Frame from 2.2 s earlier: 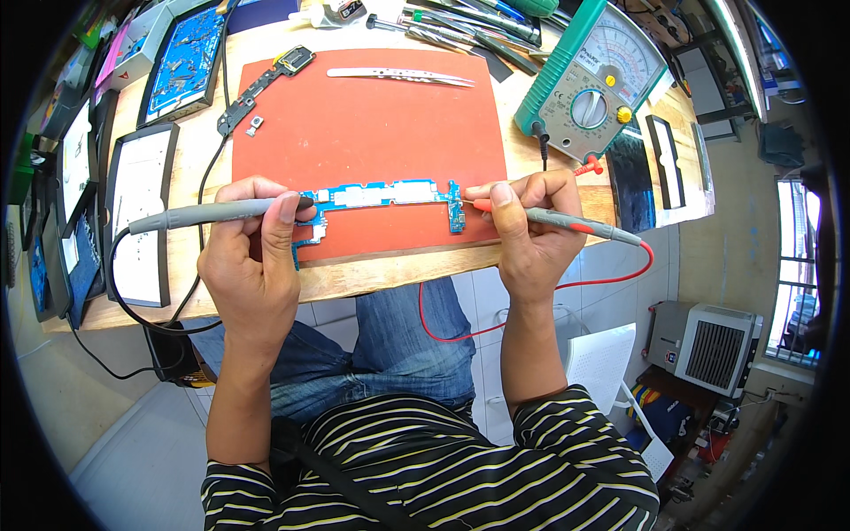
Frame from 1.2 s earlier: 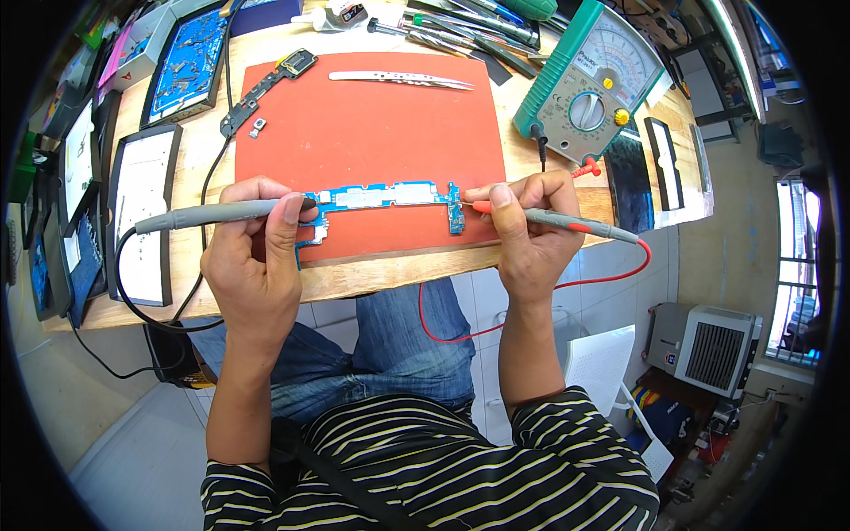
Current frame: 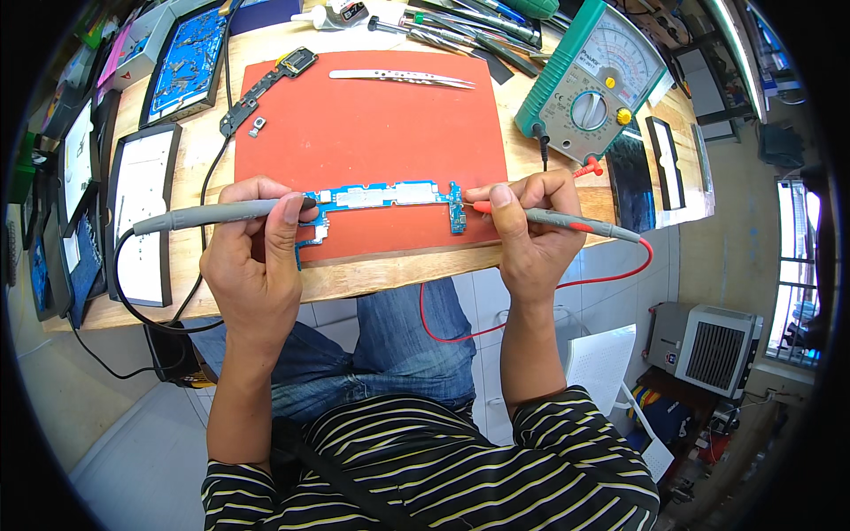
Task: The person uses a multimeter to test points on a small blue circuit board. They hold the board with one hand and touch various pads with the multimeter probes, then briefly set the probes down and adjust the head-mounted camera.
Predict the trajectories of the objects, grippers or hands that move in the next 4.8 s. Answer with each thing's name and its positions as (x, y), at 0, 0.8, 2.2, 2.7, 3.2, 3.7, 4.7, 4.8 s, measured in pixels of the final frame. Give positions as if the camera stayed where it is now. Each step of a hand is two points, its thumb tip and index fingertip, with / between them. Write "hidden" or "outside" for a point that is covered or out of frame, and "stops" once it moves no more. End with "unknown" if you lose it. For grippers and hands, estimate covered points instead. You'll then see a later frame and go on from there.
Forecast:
grey multimeter probe with black tip and lead: (226, 211) (225, 211) (225, 211) (226, 211) (226, 212) (226, 212) (208, 211) (207, 217)
left hand: (292, 198)/(292, 197) (291, 197)/(290, 195) (295, 197)/(290, 193) (295, 197)/(291, 192) (295, 198)/(293, 192) (295, 198)/(293, 193) (262, 201)/(266, 191) (262, 209)/(267, 198)

